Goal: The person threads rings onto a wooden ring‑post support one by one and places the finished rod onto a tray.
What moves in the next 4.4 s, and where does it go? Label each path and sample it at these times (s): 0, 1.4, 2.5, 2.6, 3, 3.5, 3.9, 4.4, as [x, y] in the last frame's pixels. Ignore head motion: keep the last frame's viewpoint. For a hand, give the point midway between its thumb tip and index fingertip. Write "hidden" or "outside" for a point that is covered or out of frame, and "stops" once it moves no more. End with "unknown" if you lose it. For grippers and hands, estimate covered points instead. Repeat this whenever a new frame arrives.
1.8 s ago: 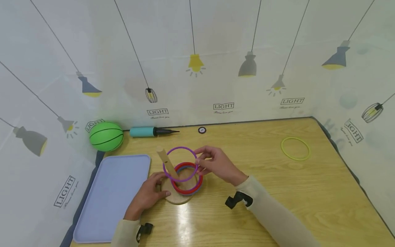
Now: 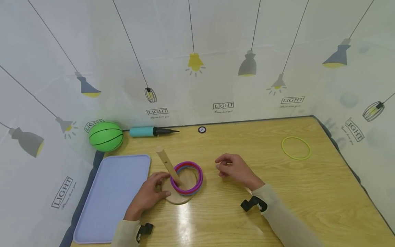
yellow plastic ring: [296, 148] [296, 148] [294, 154] [293, 155] [282, 153] [270, 147] [258, 142] [236, 137]
right hand: [216, 163] [290, 140] [302, 148] [301, 149] [290, 148] [280, 142] [269, 138] [249, 132]

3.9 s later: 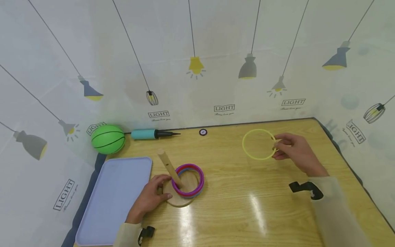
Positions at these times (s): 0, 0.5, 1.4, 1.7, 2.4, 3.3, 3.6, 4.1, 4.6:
yellow plastic ring: [259, 144] [236, 139] [173, 144] [172, 155] [185, 172] [187, 177] stops
left hand: [174, 183] [174, 183] [174, 182] [174, 183] [174, 182] [174, 182] [174, 182] [172, 182] [148, 175]
right hand: [270, 140] [250, 134] [193, 139] [191, 148] [198, 163] [201, 169] [202, 170] [203, 166] [189, 165]

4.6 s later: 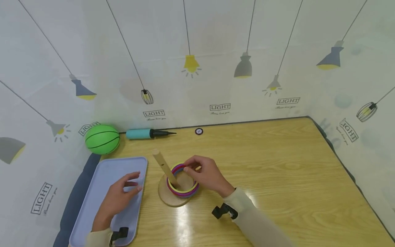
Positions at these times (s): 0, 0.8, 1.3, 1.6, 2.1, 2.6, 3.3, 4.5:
light blue tray: [110, 201] [110, 201] [110, 201] [111, 202] [112, 202] [118, 202] [138, 200] hidden
left hand: [144, 176] [101, 176] [100, 180] [100, 181] [96, 184] [101, 186] [119, 185] unknown
right hand: [185, 166] [168, 167] [168, 168] [167, 168] [167, 168] [169, 167] [175, 165] unknown

